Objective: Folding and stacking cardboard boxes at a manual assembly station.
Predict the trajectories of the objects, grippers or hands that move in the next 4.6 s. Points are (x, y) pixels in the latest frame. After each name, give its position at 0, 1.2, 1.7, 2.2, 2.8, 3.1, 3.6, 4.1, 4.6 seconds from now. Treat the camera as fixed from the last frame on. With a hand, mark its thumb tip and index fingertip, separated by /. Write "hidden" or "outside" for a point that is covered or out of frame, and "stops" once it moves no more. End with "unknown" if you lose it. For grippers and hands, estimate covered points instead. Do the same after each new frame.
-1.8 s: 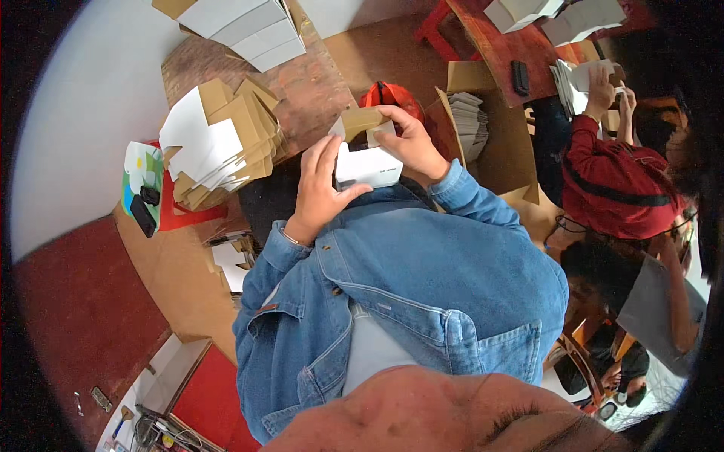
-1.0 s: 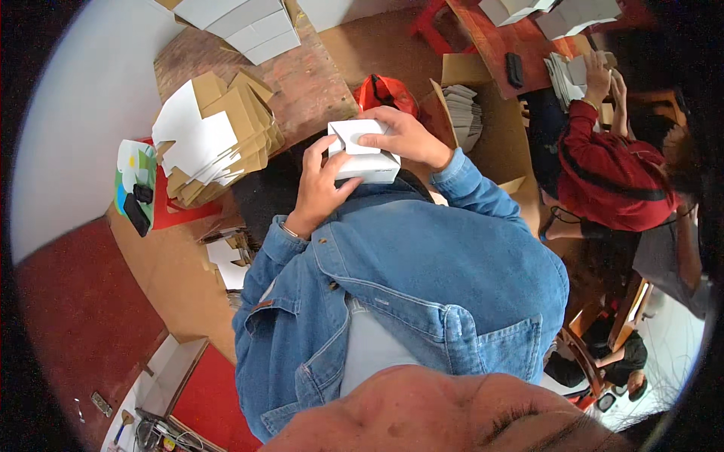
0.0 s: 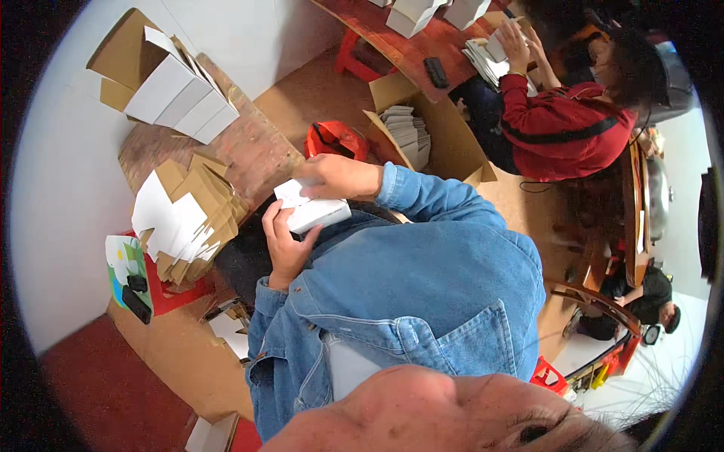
white cardboard box: (312, 206) (297, 184) (272, 147) (256, 147) (116, 43) (111, 50) (141, 53) (147, 56) (137, 64)
left hand: (322, 227)/(293, 208) (267, 200)/(265, 201) (252, 179)/(249, 180) (249, 185)/(247, 186) (62, 104)/(69, 109) (117, 92)/(105, 105) (116, 102)/(127, 106) stops
right hand: (312, 202)/(300, 177) (319, 146)/(297, 171) (276, 176)/(264, 171) (273, 181)/(261, 174) (156, 4)/outside (130, 22)/(141, 28) (156, 14)/(162, 14) (144, 19)/(154, 18) (121, 42)/(148, 19)

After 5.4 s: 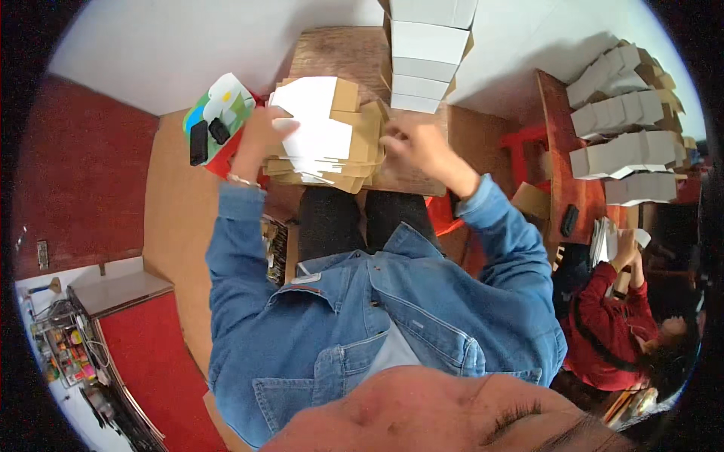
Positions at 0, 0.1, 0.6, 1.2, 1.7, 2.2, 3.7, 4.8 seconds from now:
white cardboard box: (319, 119) (313, 119) (304, 125) (432, 227) (453, 231) (458, 238) (445, 219) (450, 225)
left hand: (300, 127)/(288, 117) (302, 151)/(277, 127) (295, 156)/(263, 137) (404, 247)/(403, 242) (378, 250)/(402, 194) (388, 223)/(438, 214) (414, 227)/(403, 211) (416, 242)/(414, 199)
right hand: (387, 143)/(390, 131) (356, 150)/(362, 126) (344, 152)/(350, 145) (486, 201)/(487, 179) (461, 213)/(454, 208) (460, 213)/(453, 208) (462, 202)/(452, 191) (432, 219)/(434, 197)

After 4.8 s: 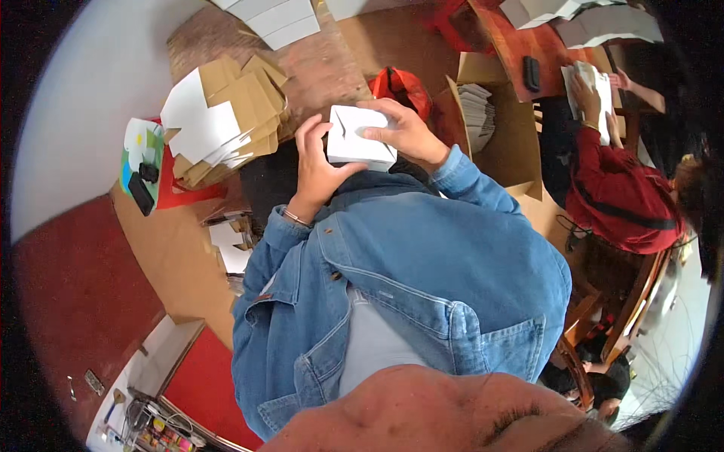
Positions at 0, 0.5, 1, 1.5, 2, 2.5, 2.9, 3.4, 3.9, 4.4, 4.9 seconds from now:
white cardboard box: (362, 137) (362, 140) (379, 99) (341, 114) (327, 111) (337, 83) (327, 102) (324, 78) outside hidden hidden
left hand: (364, 166)/(336, 124) (369, 169)/(334, 119) (338, 156)/(290, 102) (310, 126)/(311, 103) (269, 90)/(285, 92) (351, 160)/(354, 107) (310, 151)/(309, 149) (293, 128)/(293, 126) (185, 24)/(156, 13) outside outside
right hand: (366, 134)/(359, 111) (366, 148)/(364, 109) (423, 81)/(390, 88) (393, 85)/(367, 98) (379, 92)/(369, 78) (386, 74)/(392, 71) (370, 102)/(367, 62) (362, 125)/(369, 116) outside unknown

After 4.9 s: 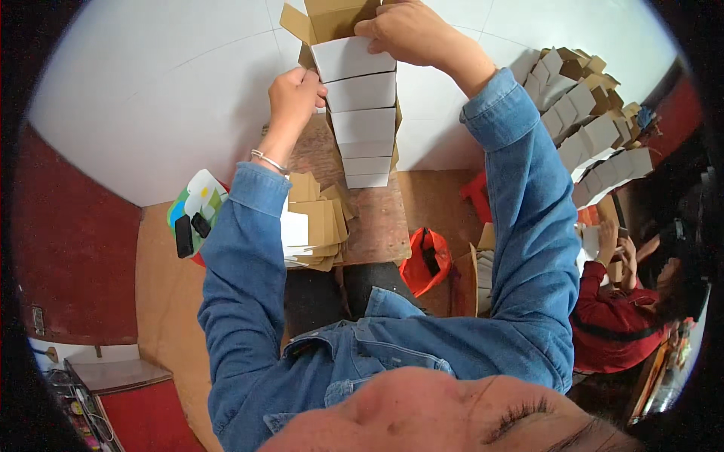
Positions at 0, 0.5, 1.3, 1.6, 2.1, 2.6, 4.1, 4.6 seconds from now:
white cardboard box: (351, 45) (352, 50) (348, 43) (353, 46) (337, 51) (346, 62) hidden hidden
white cardboard box: (305, 217) (305, 217) (305, 217) (305, 217) (305, 217) (305, 217) (308, 229) (359, 281)
left hand: (315, 74)/(322, 87) (317, 73)/(323, 88) (316, 68)/(315, 74) (322, 64)/(320, 70) (308, 73)/(311, 80) (312, 99)/(306, 87) (258, 258)/(238, 235) (345, 290)/(346, 289)
right hand: (371, 46)/(379, 42) (373, 50)/(376, 43) (375, 106)/(410, 70) (362, 104)/(391, 54) (352, 118)/(390, 60) (368, 116)/(405, 63) (353, 240)/(342, 226) (404, 269)/(389, 264)

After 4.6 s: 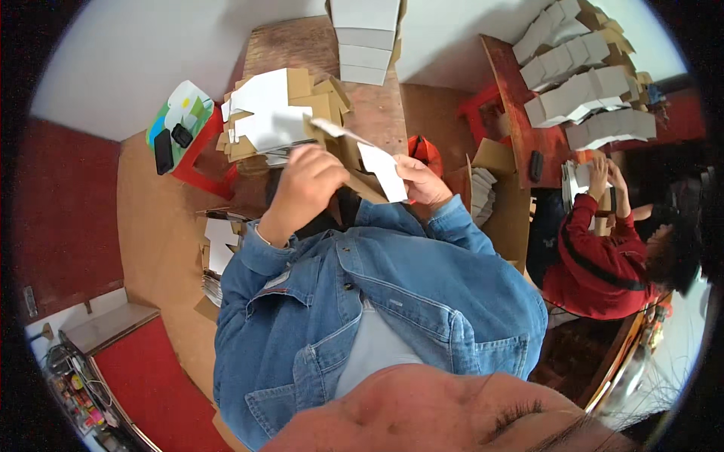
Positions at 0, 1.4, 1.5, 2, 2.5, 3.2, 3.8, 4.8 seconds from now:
white cardboard box: (360, 162) (394, 171) (388, 169) (384, 173) (393, 175) (393, 183) (393, 174) (395, 172)
left hand: (341, 179)/(342, 176) (381, 180)/(374, 164) (377, 175)/(371, 154) (373, 172)/(365, 146) (379, 172)/(373, 148) (366, 164)/(372, 142) (387, 186)/(391, 170) (397, 199)/(378, 154)
right hand: (402, 165)/(384, 161) (428, 152)/(424, 150) (422, 154)/(416, 153) (419, 164)/(412, 166) (403, 173)/(407, 156) (397, 161)/(395, 156) (399, 157)/(394, 154) (396, 176)/(396, 151)

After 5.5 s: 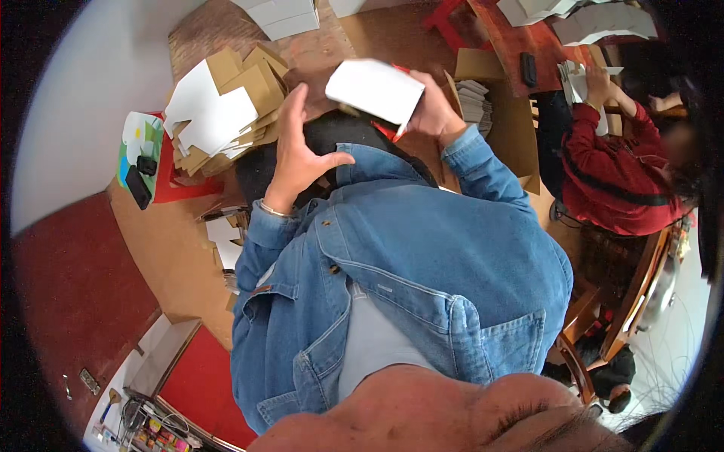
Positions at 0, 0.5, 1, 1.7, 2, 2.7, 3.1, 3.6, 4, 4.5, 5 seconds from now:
white cardboard box: (373, 95) (338, 108) (326, 83) (325, 65) outside hidden hidden hidden hidden hidden hidden
stack of nested white boxes: (283, 16) (283, 16) (283, 16) (283, 16) (283, 16) (283, 16) (283, 16) (283, 16) (283, 16) outside outside
left hand: (353, 152)/(300, 87) (300, 109)/(301, 97) (298, 81)/(298, 74) (292, 71)/(286, 74) (215, 32)/(218, 20) unknown
right hand: (414, 70)/(384, 81) (401, 81)/(394, 76) (324, 91)/(329, 91) (349, 92)/(346, 83) (403, 40)/(394, 31) unknown

